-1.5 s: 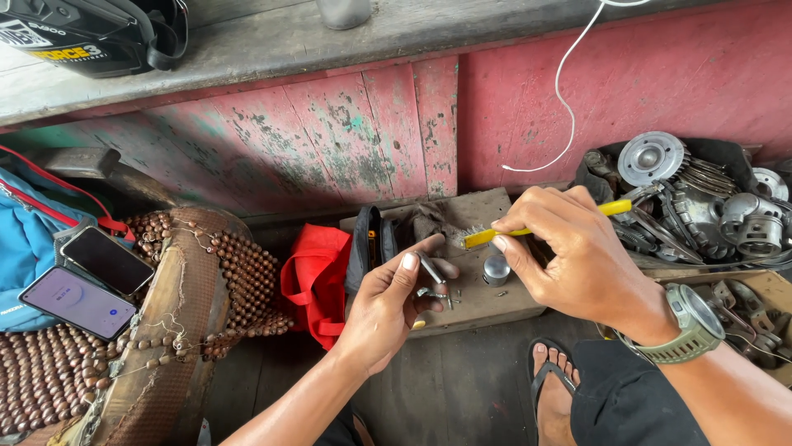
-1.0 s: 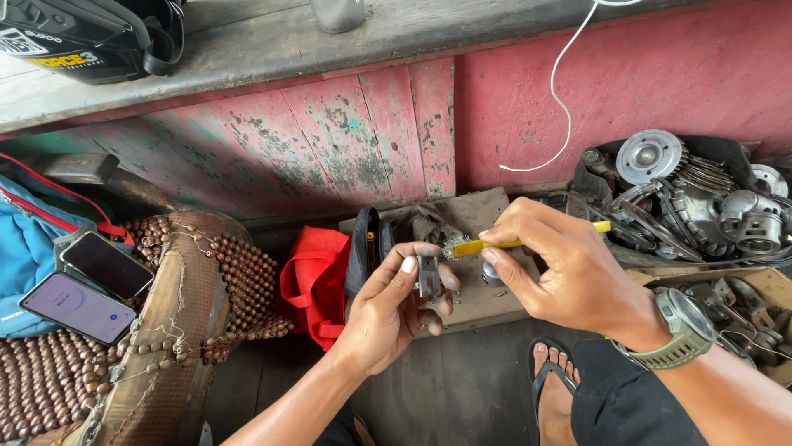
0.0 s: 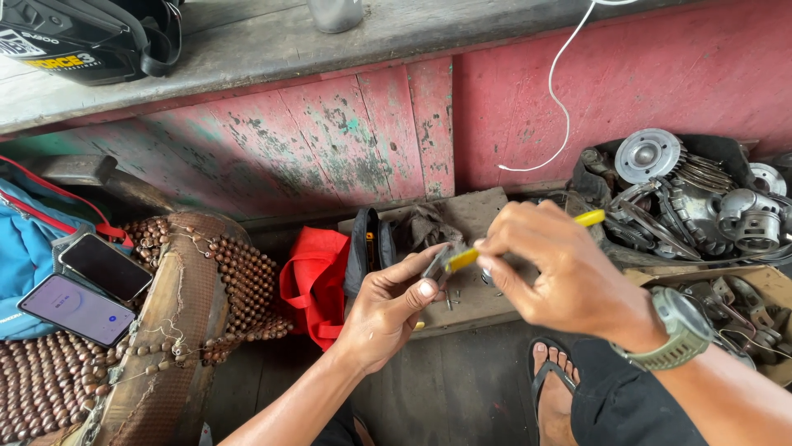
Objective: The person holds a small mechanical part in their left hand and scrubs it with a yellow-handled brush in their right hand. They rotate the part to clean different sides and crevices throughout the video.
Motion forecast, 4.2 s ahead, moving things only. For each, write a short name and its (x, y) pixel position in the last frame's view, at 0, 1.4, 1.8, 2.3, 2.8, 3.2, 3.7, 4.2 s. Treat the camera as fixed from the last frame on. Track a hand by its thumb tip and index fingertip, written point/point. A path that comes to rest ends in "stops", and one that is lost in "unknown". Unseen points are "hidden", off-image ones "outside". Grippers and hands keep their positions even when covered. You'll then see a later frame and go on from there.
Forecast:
yellow-handled wire brush: (469, 256) (468, 261) (460, 279) (460, 280) (463, 276) (467, 267) stops
left hand: (433, 284)/(445, 248) (440, 292)/(445, 251) stops
right hand: (481, 258)/(488, 261) (485, 262)/(491, 271) (478, 278)/(483, 289) (475, 280)/(482, 288) (478, 276)/(488, 287) (485, 272)/(491, 278) (485, 280)/(491, 285) (485, 277)/(485, 276)

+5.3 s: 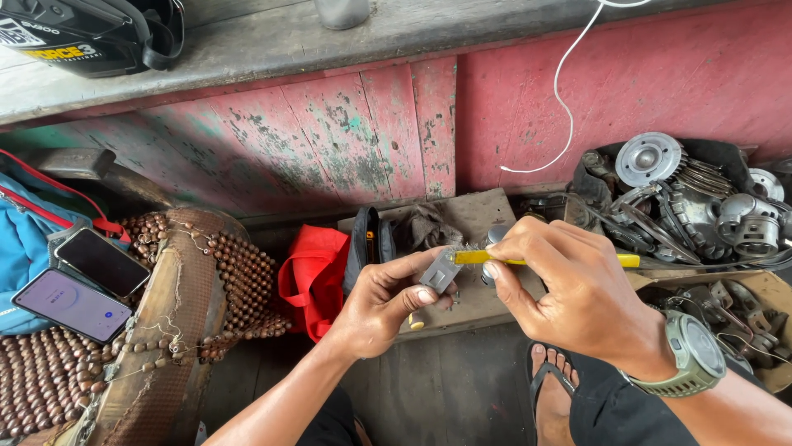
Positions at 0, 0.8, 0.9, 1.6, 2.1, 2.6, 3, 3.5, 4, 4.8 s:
yellow-handled wire brush: (479, 256) (465, 279) (471, 264) (489, 232) (481, 237) (470, 249) (469, 248) (462, 261) (509, 208) (461, 255)
small grey metal part: (441, 270) (443, 265) (439, 266) (436, 266) (431, 253) (434, 258) (444, 259) (437, 258) stops
left hand: (432, 293)/(451, 252) (442, 291)/(450, 245) (440, 290)/(446, 245) (438, 273)/(444, 247) (434, 263)/(433, 233) (441, 272)/(437, 254) (450, 280)/(442, 263) (446, 279)/(442, 262) (440, 273)/(440, 260) (445, 274)/(454, 249)
right hand: (496, 263)/(500, 257) (479, 287)/(487, 290) (484, 274)/(498, 280) (500, 243)/(507, 243) (497, 243)/(503, 242) (487, 249)/(492, 254) (481, 251)/(497, 259) (474, 267)/(495, 277) (526, 219)/(532, 217) (470, 262)/(494, 273)

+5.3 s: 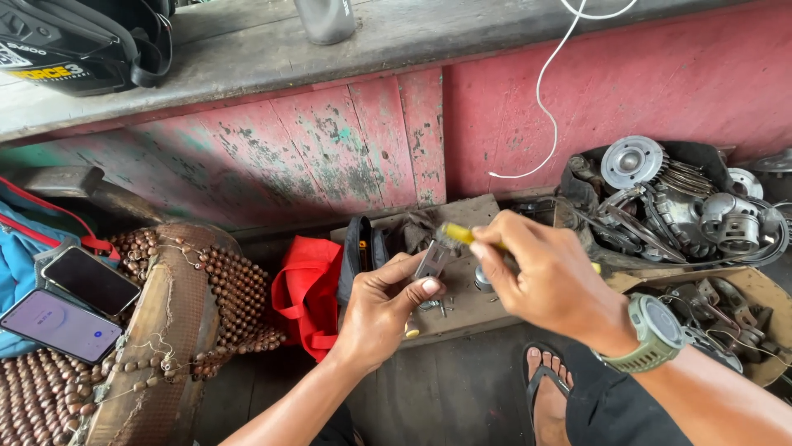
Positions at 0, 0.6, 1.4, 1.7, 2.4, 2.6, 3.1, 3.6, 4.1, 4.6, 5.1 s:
yellow-handled wire brush: (465, 235) (465, 240) (455, 263) (454, 267) (460, 255) (460, 259) (477, 228) (458, 265) (473, 238) (465, 256) (460, 262)
left hand: (436, 283)/(442, 254) (440, 285)/(446, 254) (439, 284)/(445, 252) (438, 285)/(444, 254) (438, 283)/(445, 257) (437, 285)/(443, 255) (440, 291)/(444, 259) (432, 282)/(441, 272) (435, 284)/(447, 277) (440, 290)/(446, 261) (440, 288)/(447, 261)
right hand: (480, 249)/(487, 245) (475, 256)/(494, 257) (467, 277)/(476, 275) (470, 282)/(477, 277) (471, 268)/(491, 273) (471, 272)/(477, 273) (491, 240)/(503, 242) (469, 273)/(484, 277) (494, 235)/(499, 253) (493, 256)/(487, 265) (473, 261)/(490, 274)

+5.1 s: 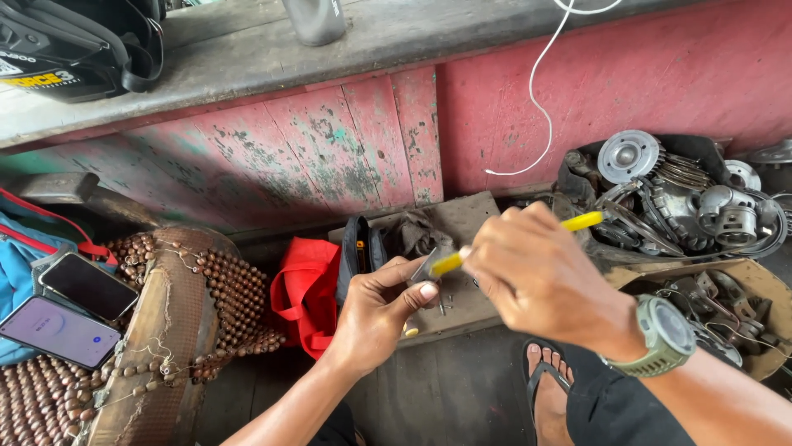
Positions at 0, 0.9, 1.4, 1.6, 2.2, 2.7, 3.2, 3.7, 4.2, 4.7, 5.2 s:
yellow-handled wire brush: (453, 261) (452, 254) (458, 238) (460, 236) (461, 235) (452, 250) (445, 266) (459, 244) (459, 245) (451, 262) (450, 271)
left hand: (435, 288)/(441, 260) (434, 285)/(440, 259) (434, 288)/(438, 255) (433, 283)/(435, 251) (429, 282)/(437, 249) stops
right hand: (466, 260)/(483, 272) (466, 271)/(476, 264) (470, 255)/(486, 254) (473, 251)/(486, 250) (478, 247)/(489, 249) (464, 261)/(487, 267) (460, 272)/(466, 272) (470, 255)/(493, 260) (472, 252)/(495, 264) (464, 270)/(478, 276) (465, 280)/(474, 280)

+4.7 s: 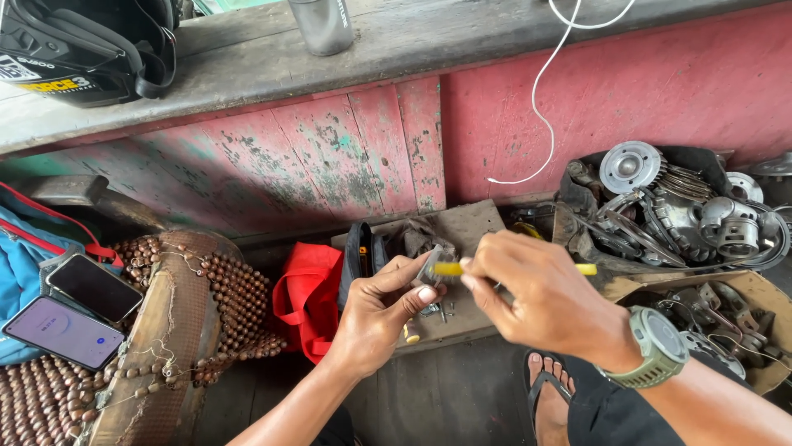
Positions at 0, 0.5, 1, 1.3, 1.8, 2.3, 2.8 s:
yellow-handled wire brush: (454, 269) (453, 278) (460, 263) (458, 266) (464, 255) (458, 264) (452, 280)
right hand: (466, 277)/(480, 283) (467, 287)/(476, 287) (471, 274)/(495, 281) (469, 277)/(491, 286) (477, 266)/(498, 272) (470, 277)/(491, 285) (464, 291)/(487, 297)

